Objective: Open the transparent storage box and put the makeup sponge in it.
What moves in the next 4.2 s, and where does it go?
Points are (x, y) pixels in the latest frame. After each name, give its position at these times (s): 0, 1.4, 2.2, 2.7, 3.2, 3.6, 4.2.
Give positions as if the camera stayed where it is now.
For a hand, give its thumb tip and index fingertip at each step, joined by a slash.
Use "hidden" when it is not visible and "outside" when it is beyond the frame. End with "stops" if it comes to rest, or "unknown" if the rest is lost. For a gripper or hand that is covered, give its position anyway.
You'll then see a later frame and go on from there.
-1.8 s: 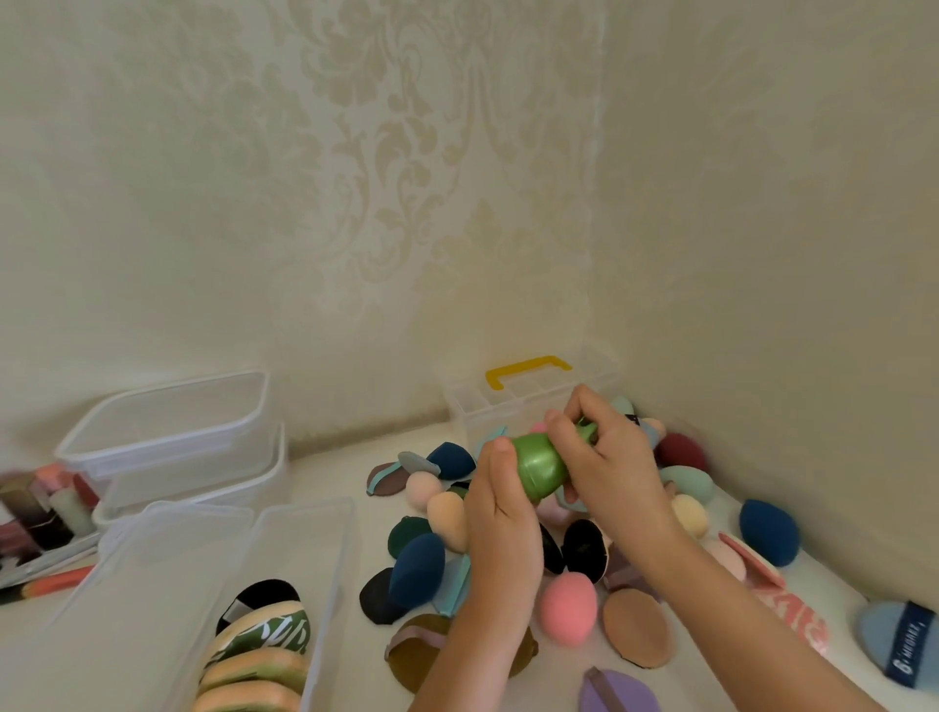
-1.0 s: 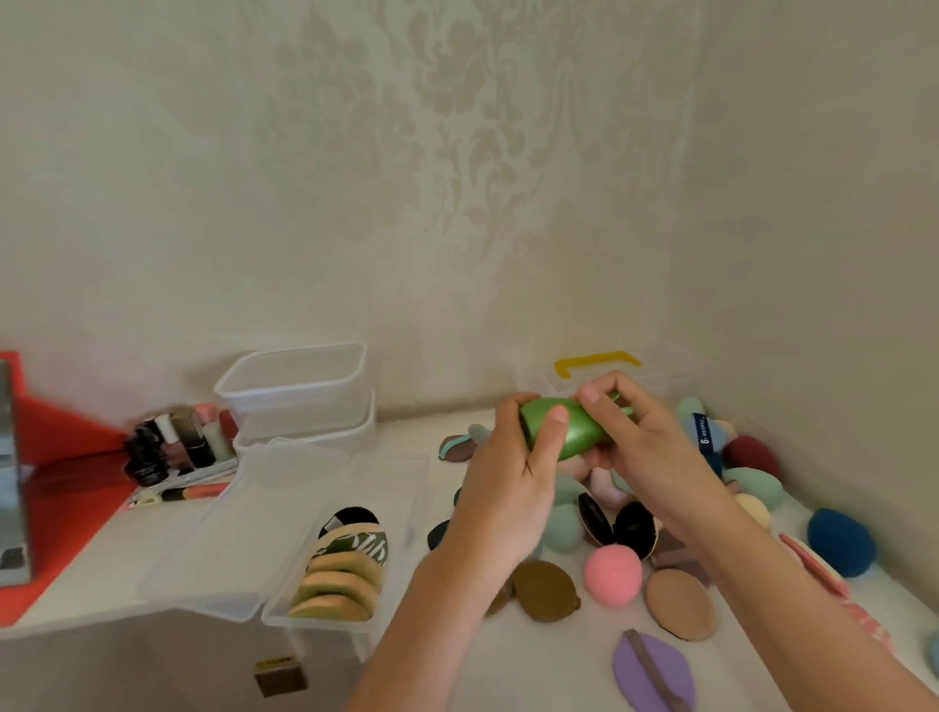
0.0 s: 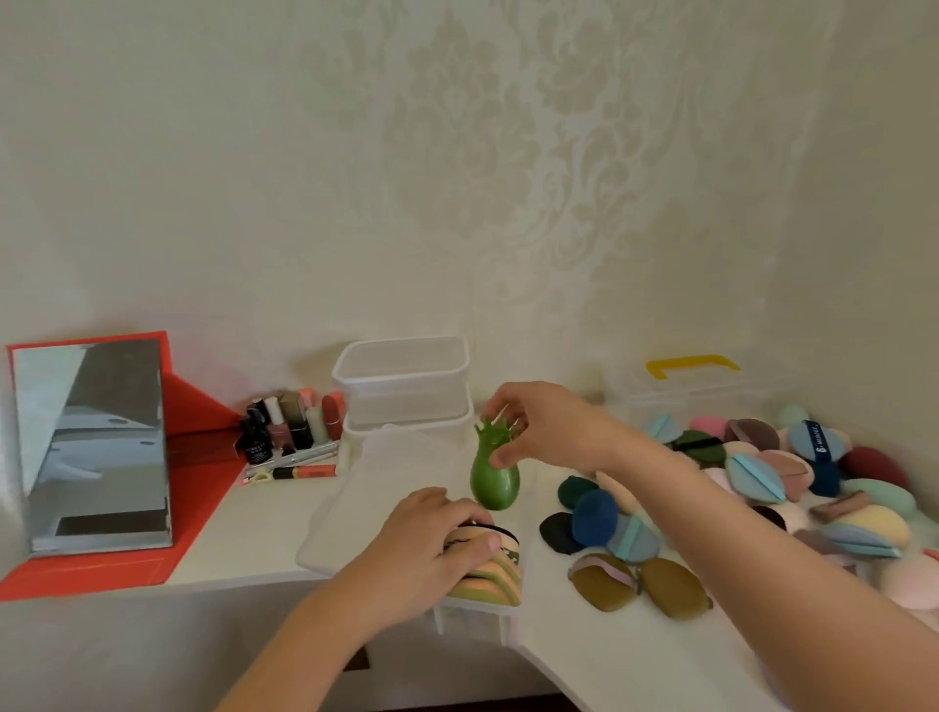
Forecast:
green pineapple-shaped sponge case: (494, 473) (556, 515) stops
left hand: (499, 531)/(500, 520) (516, 498)/(519, 488) (526, 490)/(510, 488) (585, 505)/(544, 479) (583, 485)/(550, 470) (581, 472)/(525, 499) (547, 498)/(532, 513)
right hand: (485, 459)/(479, 416) (619, 432)/(604, 432) outside/(809, 670) (827, 539)/(829, 552) (849, 477)/(836, 463) (822, 480)/(832, 454) (823, 452)/(826, 431)

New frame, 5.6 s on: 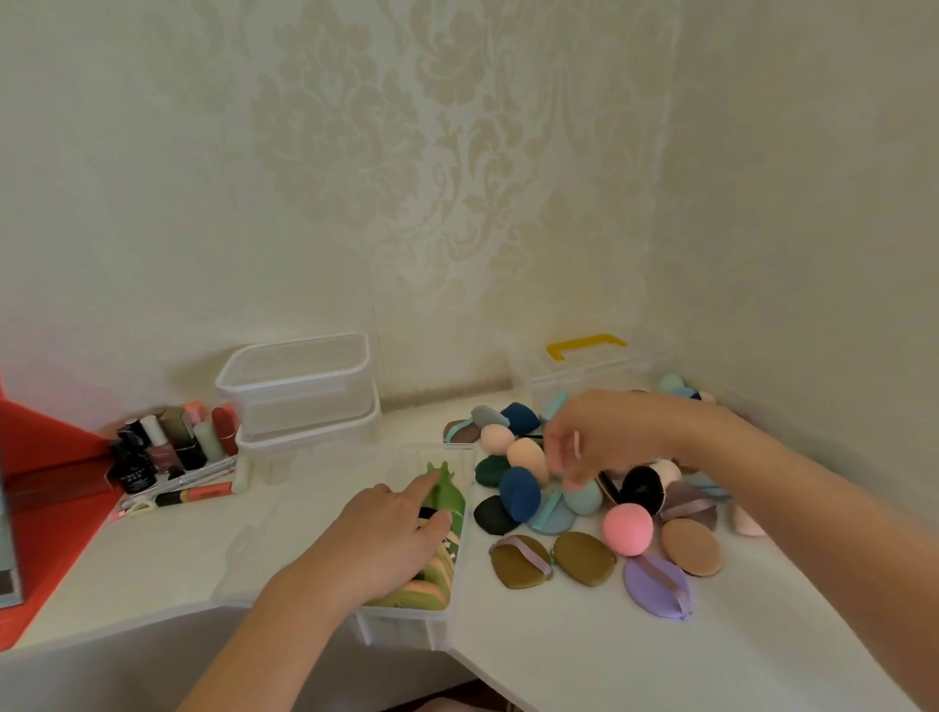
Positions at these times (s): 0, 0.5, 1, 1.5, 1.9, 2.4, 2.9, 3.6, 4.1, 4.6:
transparent hinged storage box: (425, 539) (425, 539) (425, 539) (425, 539) (425, 539) (425, 539) (425, 539) (425, 539) (412, 557) (368, 520)
bright pink egg sponge: (628, 529) (596, 490) (407, 471) (408, 476) (409, 485) (405, 485) (415, 485) (401, 474) stops
left hand: (450, 497)/(446, 456) (443, 490)/(421, 493) (446, 507)/(445, 501) (444, 493)/(429, 493) (447, 493)/(431, 486) (449, 498)/(446, 480) (447, 503)/(439, 496) (287, 483)/(259, 462) (269, 524)/(258, 494) (305, 542)/(329, 481)
right hand: (562, 486)/(548, 475) (578, 501)/(565, 476) (396, 462)/(398, 468) (403, 501)/(397, 467) (407, 493)/(405, 478) (409, 484)/(405, 465) (430, 462)/(410, 470) (433, 468)/(418, 450) (447, 520)/(475, 515) (397, 610)/(394, 572)

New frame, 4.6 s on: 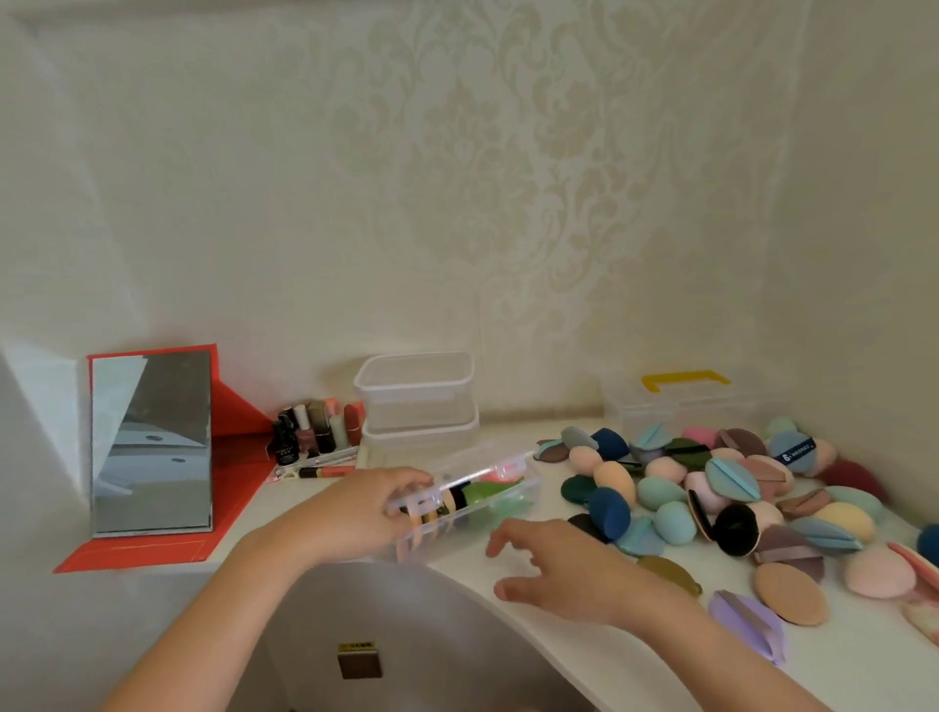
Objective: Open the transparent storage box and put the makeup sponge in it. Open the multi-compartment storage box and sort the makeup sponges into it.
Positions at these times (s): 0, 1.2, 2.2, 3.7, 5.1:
transparent hinged storage box: (467, 506) (464, 494) (461, 481) (552, 436) (531, 425)
clear compartment box with yellow handle: (688, 404) (688, 404) (688, 404) (688, 404) (663, 335)
dark blue egg sponge: (609, 443) (609, 443) hidden hidden (725, 430)
left hand: (415, 516)/(437, 470) (462, 527)/(446, 450) (457, 531)/(426, 444) (566, 455)/(515, 425) (639, 355)/(592, 289)
right hand: (486, 585)/(485, 556) (507, 494)/(482, 453) (551, 464)/(557, 449) (624, 463)/(624, 440) (703, 431)/(720, 417)

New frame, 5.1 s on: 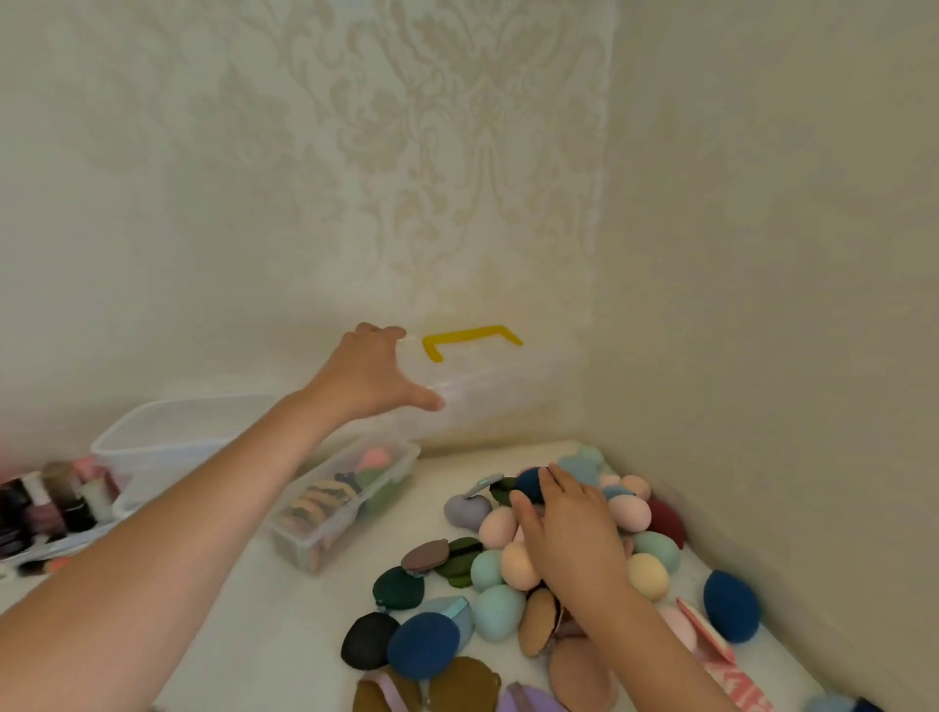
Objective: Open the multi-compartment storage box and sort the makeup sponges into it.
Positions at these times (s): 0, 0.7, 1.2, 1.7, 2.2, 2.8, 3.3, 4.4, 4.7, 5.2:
clear compartment box with yellow handle: (477, 377) (107, 628) (144, 635) (182, 620) (167, 626) (153, 645) (160, 655) (186, 689) outside outside
dark blue egg sponge: (534, 483) (545, 483) (553, 482) stops
left hand: (445, 402)/(406, 324) outside/(69, 532) (49, 702)/(105, 564) (92, 648)/(133, 571) (70, 638)/(129, 575) (72, 600)/(108, 560) (98, 486)/(81, 490) (223, 696)/(245, 673) (238, 692)/(269, 654) (250, 691)/(260, 663)
right hand: (512, 487)/(538, 464) (390, 437)/(383, 431) (232, 660)/(205, 569) (254, 619)/(248, 571) (240, 623)/(246, 566) (245, 659)/(280, 494) (270, 658)/(315, 619) outside/(392, 690) (430, 701)/(437, 687) (371, 636)/(375, 593)

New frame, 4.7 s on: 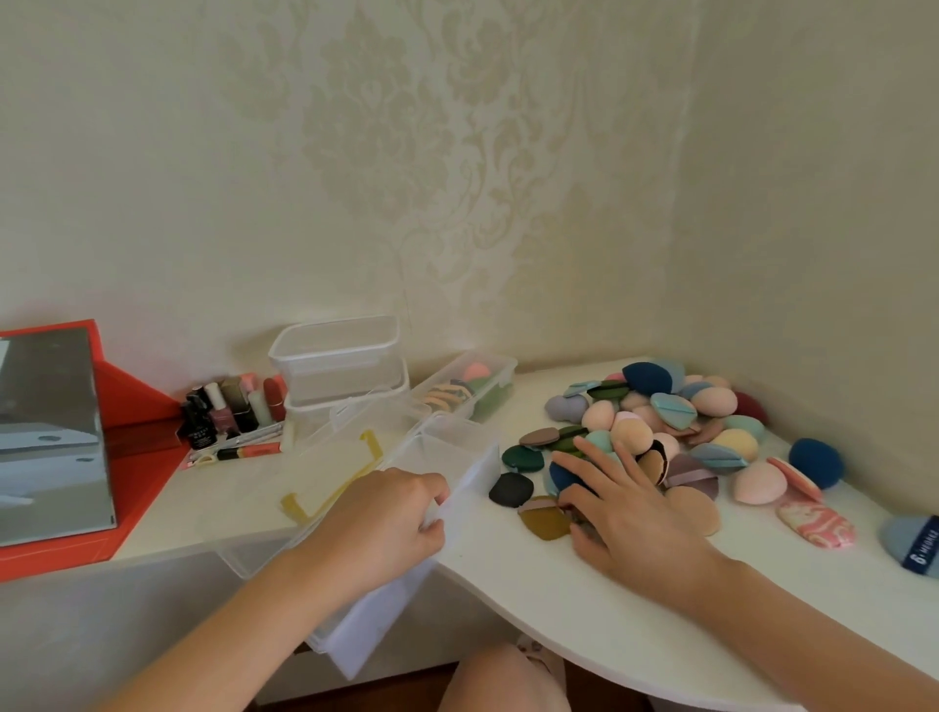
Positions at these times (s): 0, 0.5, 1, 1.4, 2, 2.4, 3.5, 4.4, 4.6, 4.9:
clear compartment box with yellow handle: (411, 521) (396, 564) (451, 533) (461, 508) (452, 478) (456, 480) stops
black teardrop powder puff: (511, 489) (507, 482) (539, 440) (518, 483) (534, 526) (534, 537) stops
beige and black powder puff: (650, 467) (650, 467) (650, 467) (650, 467) (650, 467) (650, 467) (596, 366) (511, 531) (514, 520) (514, 520)
beige and black powder puff: (659, 449) (659, 449) (659, 449) (659, 449) (659, 449) (659, 449) (659, 449) (659, 449) (646, 437) (628, 419)
left hand: (441, 507)/(451, 488) (450, 505)/(449, 492) (459, 448)/(447, 451) (469, 445)/(461, 446) (525, 562)/(523, 521) (516, 547)/(531, 515) (516, 540)/(535, 505) (530, 539)/(514, 503) (530, 543)/(528, 511) (526, 536)/(527, 515)
right hand: (575, 522)/(572, 520) (513, 488)/(505, 464) (527, 443)/(534, 428) (522, 472)/(504, 477) (536, 490)/(513, 515) (670, 417)/(684, 427) (605, 360)/(592, 355) (511, 501)/(519, 523) (542, 432)/(559, 454) (604, 445)/(629, 438)

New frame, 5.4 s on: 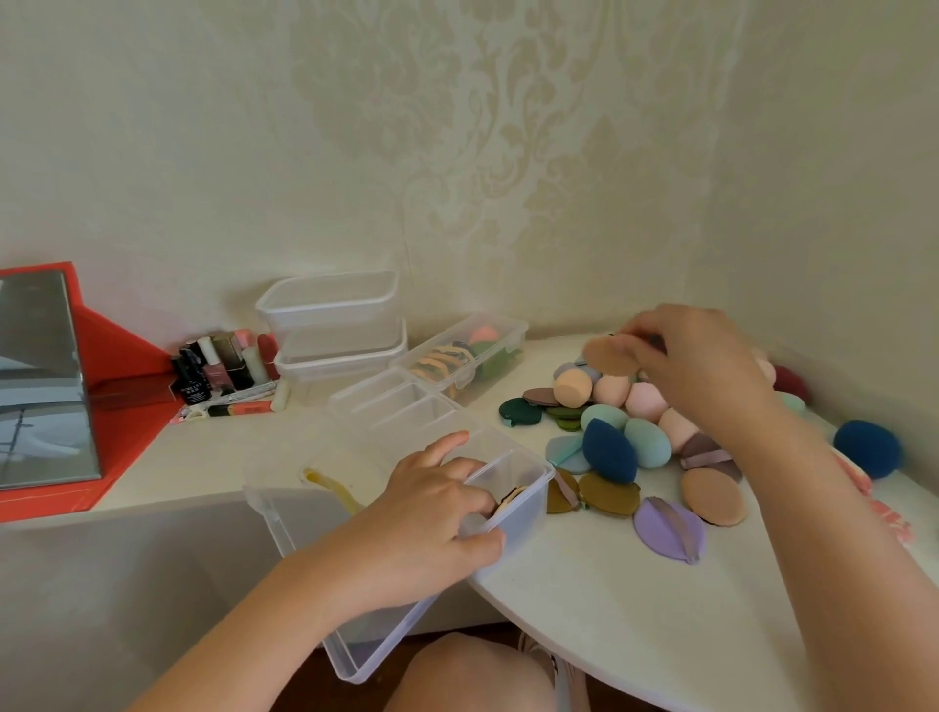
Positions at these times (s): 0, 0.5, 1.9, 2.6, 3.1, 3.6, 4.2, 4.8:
clear compartment box with yellow handle: (443, 448) (435, 444) (432, 439) (434, 442) (432, 427) stops
beige and black powder puff: (612, 355) (491, 462) (494, 485) stops
dark blue egg sponge: (673, 345) (673, 345) (673, 345) hidden hidden hidden (816, 380) (706, 385)
round blue puff with navy ribbon: hidden hidden hidden hidden hidden (738, 385) (782, 393) (705, 412)
left hand: (509, 513)/(501, 515) (503, 538)/(467, 550) (526, 524)/(491, 498) (520, 517)/(492, 495) (507, 503)/(488, 491) (535, 506)/(497, 493) (504, 457)/(507, 470) (512, 489)/(512, 455)
right hand: (620, 331)/(613, 337) (497, 432)/(479, 440) (490, 432)/(505, 444) (601, 338)/(610, 322) (596, 392)/(593, 365) (726, 368)/(725, 344) (774, 382)/(779, 358) (697, 424)/(696, 360)

